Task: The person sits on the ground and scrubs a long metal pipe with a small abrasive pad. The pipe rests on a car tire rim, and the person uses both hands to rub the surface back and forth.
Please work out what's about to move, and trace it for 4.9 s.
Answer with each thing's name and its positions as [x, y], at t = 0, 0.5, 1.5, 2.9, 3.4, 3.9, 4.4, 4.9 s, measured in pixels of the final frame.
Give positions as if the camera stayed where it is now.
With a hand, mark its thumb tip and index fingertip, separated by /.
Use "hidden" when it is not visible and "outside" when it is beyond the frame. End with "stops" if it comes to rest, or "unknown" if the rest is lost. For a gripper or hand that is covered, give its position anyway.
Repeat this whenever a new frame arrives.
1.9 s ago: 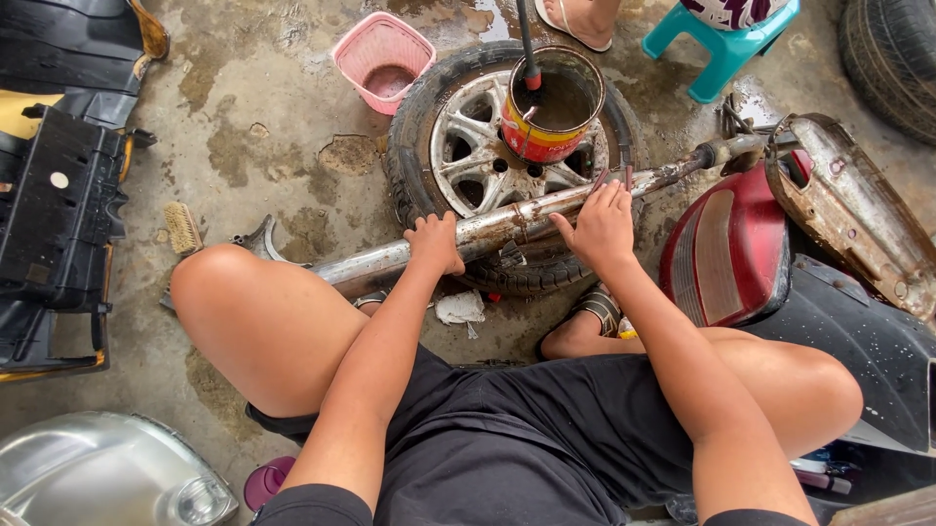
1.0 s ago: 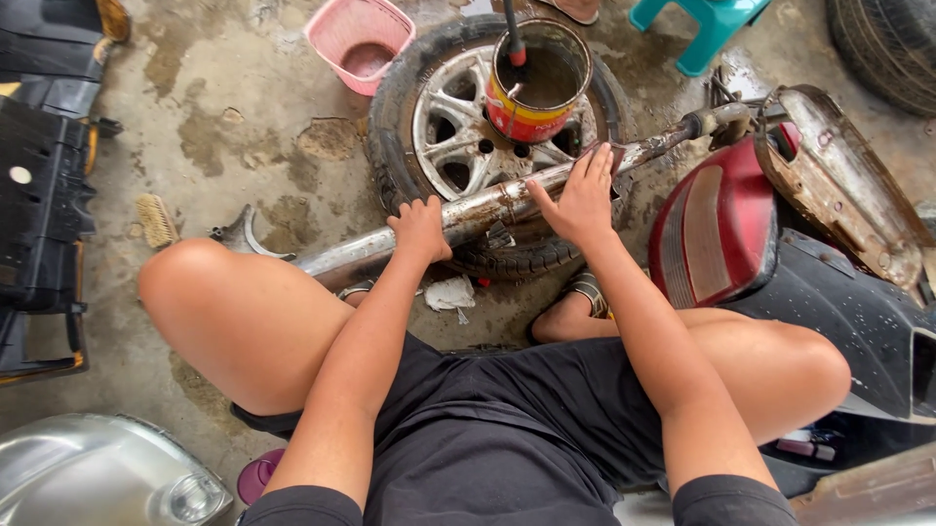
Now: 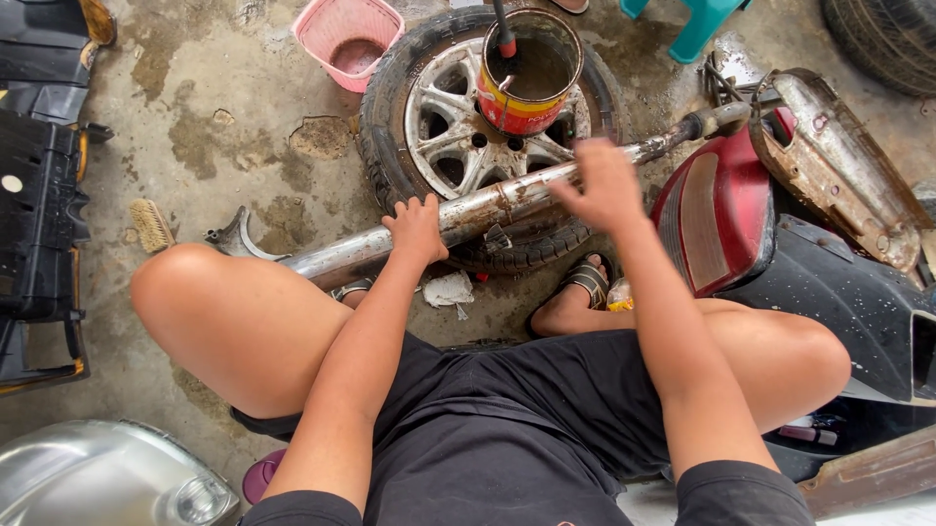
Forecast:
long rusty chrome exhaust pipe: [487, 206] [488, 208] [491, 207] [487, 201] [488, 202] [498, 147] [497, 159] [507, 167]
small reddish-brown abrasive pad: [594, 149] [620, 146] [549, 165] [526, 170] [591, 141] [640, 56] [594, 77] [563, 108]
left hand: [438, 249]/[429, 211] [436, 249]/[430, 211] [440, 251]/[431, 215] [445, 250]/[431, 210] [455, 251]/[472, 178] [458, 199]/[466, 136] [469, 204]/[470, 150] [472, 203]/[477, 155]
right hand: [543, 182]/[568, 150] [571, 168]/[601, 137] [508, 207]/[525, 166] [474, 220]/[506, 171] [542, 171]/[573, 141] [572, 107]/[619, 65] [539, 122]/[579, 78] [513, 162]/[541, 116]

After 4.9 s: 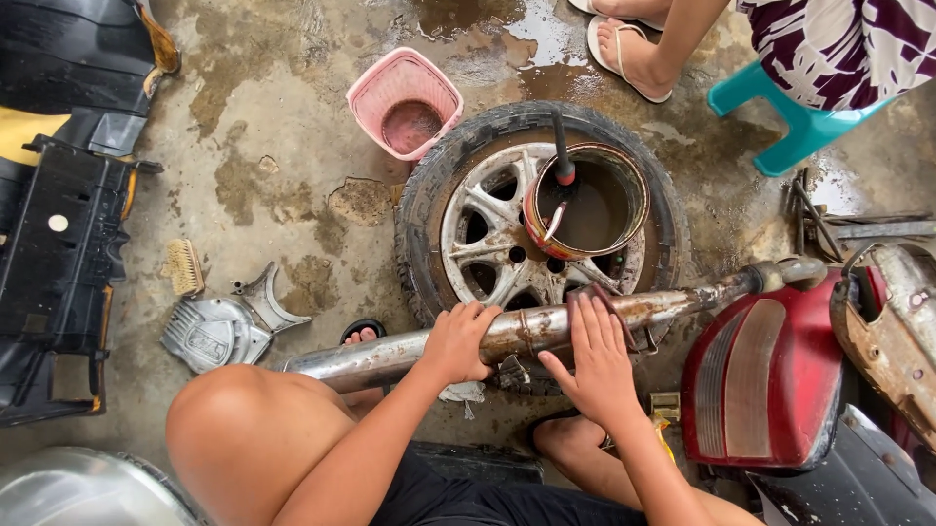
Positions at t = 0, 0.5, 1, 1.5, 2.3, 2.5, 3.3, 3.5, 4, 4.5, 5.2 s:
small reddish-brown abrasive pad: [597, 301] [602, 282] [628, 275] [658, 268] [587, 293] [648, 273] [568, 297] [669, 270] [626, 278] [586, 290] [663, 276]
right hand: [537, 355]/[572, 303] [558, 332]/[583, 286] [582, 316]/[603, 280] [607, 300]/[637, 269] [533, 347]/[569, 299] [595, 309]/[630, 276] [524, 357]/[551, 307] [614, 302]/[651, 270] [576, 317]/[606, 281] [542, 340]/[569, 295] [605, 306]/[643, 277]

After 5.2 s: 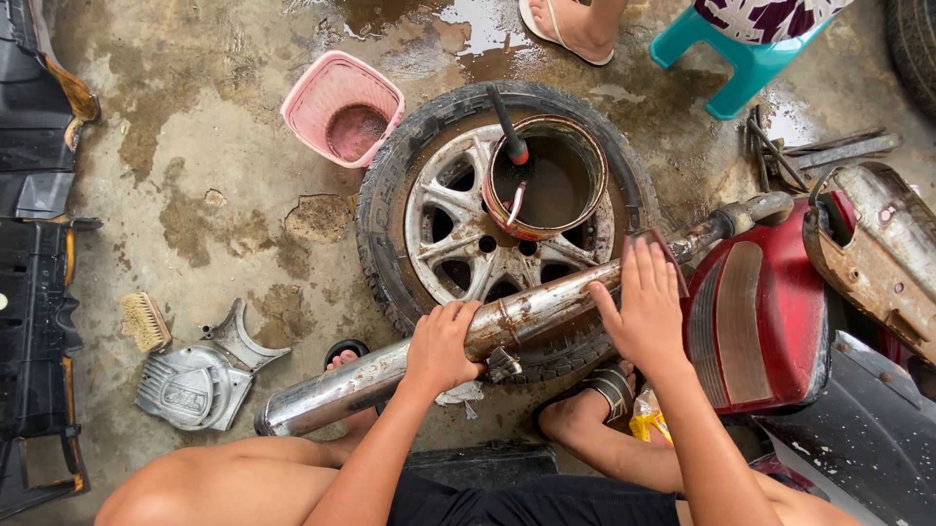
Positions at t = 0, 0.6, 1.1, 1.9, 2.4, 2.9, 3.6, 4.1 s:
small reddish-brown abrasive pad: [649, 248] [653, 249] [628, 246] [644, 246] [645, 249] [665, 244] [655, 248] [660, 240]
right hand: [590, 286]/[629, 251] [586, 285]/[630, 251] [575, 294]/[609, 254] [580, 290]/[625, 248] [580, 291]/[624, 252] [605, 281]/[646, 246] [584, 288]/[627, 251] [602, 282]/[642, 244]

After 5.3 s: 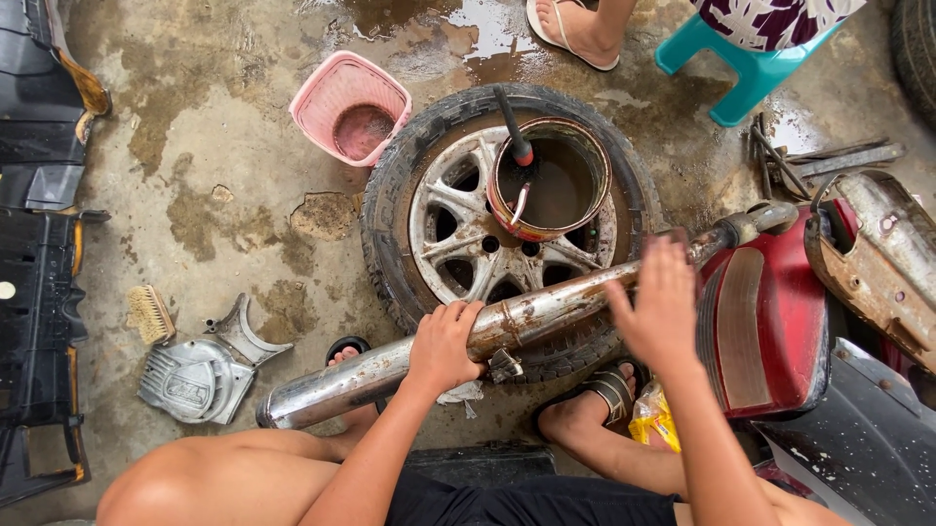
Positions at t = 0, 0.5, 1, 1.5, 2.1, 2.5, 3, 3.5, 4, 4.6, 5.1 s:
small reddish-brown abrasive pad: [665, 243] [691, 242] [660, 244] [621, 252] [654, 243] [559, 280] [676, 245] [674, 244] [625, 253] [657, 246] [674, 246]
right hand: [605, 281]/[648, 246] [633, 271]/[672, 243] [607, 281]/[642, 244] [576, 295]/[601, 257] [597, 286]/[629, 248] [511, 344]/[542, 291] [613, 280]/[658, 247] [612, 282]/[658, 246] [565, 301]/[606, 259] [600, 283]/[636, 247] [608, 282]/[653, 245]

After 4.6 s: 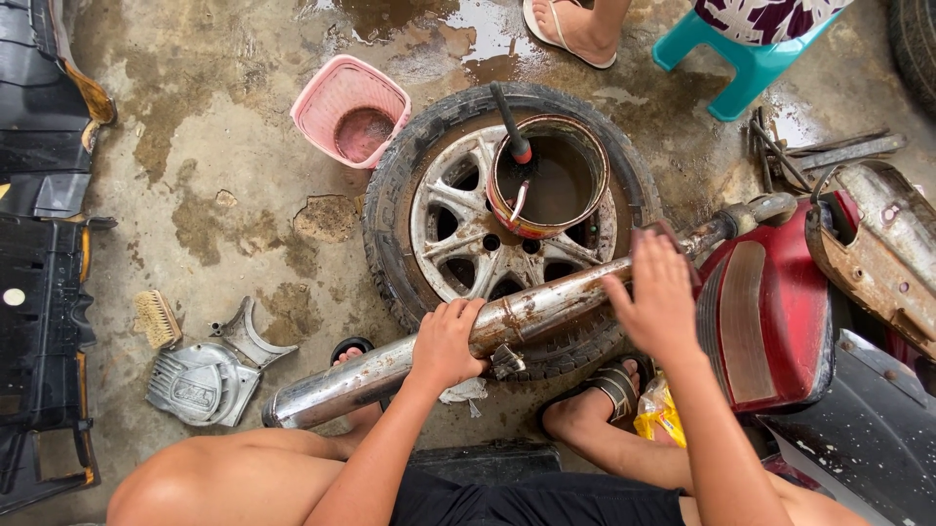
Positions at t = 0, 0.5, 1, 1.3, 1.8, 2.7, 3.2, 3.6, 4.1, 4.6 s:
small reddish-brown abrasive pad: [657, 240] [673, 239] [609, 261] [610, 260] [681, 235] [626, 244] [597, 262] [678, 237] [639, 240] [599, 257]
right hand: [600, 278]/[635, 241] [608, 276]/[652, 239] [550, 311]/[587, 262] [553, 311]/[585, 261] [625, 273]/[663, 237] [577, 290]/[606, 252] [545, 315]/[575, 269] [625, 266]/[661, 238] [596, 282]/[621, 245] [559, 306]/[578, 263]

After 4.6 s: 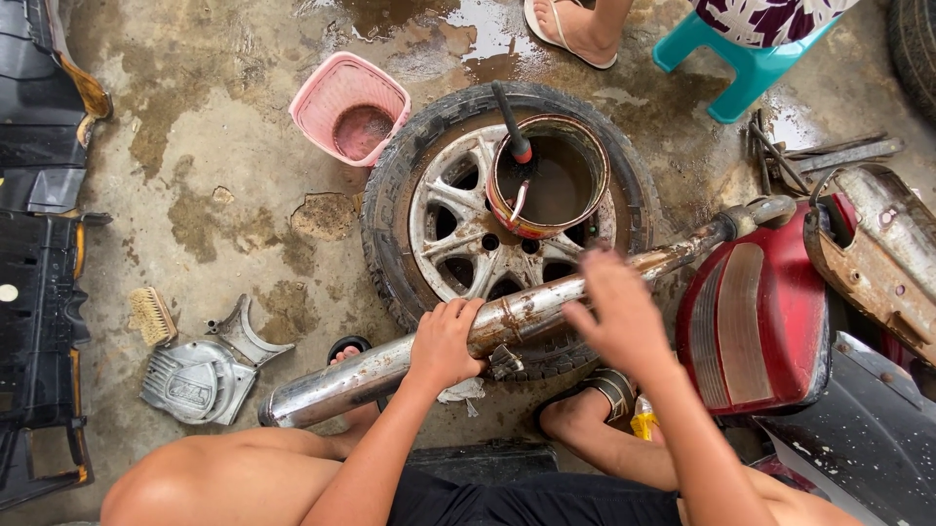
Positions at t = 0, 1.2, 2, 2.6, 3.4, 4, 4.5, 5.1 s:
small reddish-brown abrasive pad: [600, 257] [683, 237] [613, 269] [705, 240] [604, 268] [697, 239] [689, 242] [622, 253]
right hand: [559, 306]/[579, 263] [627, 273]/[662, 236] [566, 312]/[594, 268] [639, 266]/[682, 238] [550, 318]/[588, 270] [632, 267]/[681, 235] [622, 280]/[674, 239] [549, 303]/[603, 252]

